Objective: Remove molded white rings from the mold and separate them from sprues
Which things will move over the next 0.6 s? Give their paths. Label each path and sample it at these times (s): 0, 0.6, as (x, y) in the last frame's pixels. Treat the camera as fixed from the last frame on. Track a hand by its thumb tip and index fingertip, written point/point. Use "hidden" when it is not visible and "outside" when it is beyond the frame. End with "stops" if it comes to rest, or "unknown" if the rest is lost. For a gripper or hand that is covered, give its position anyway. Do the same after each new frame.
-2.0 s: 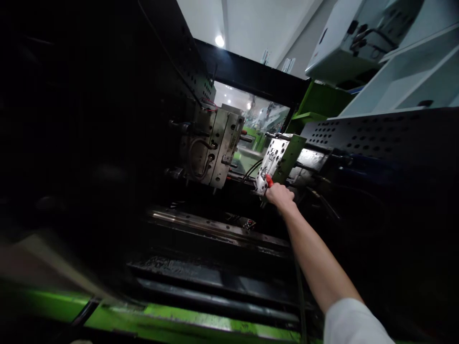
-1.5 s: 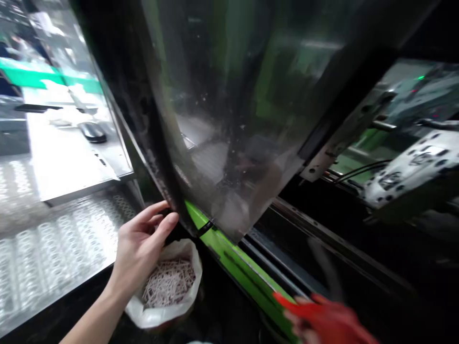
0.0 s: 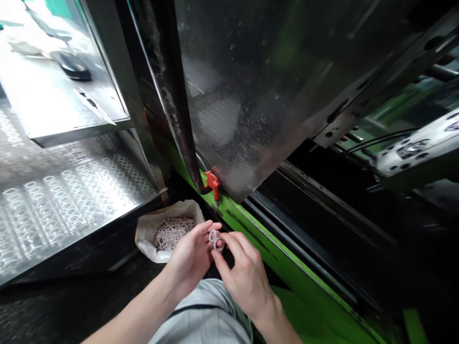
right hand: (218, 250)/(216, 237) (227, 248)/(225, 243)

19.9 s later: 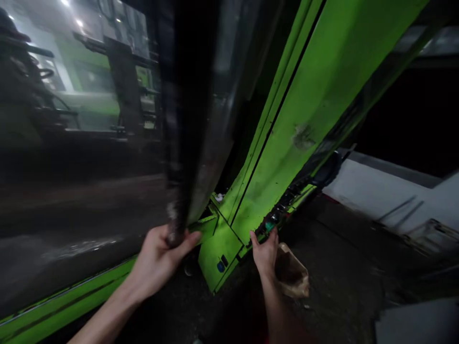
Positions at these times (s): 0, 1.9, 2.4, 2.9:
sliding safety door with window and black handle: (100, 162) outside outside (203, 135)

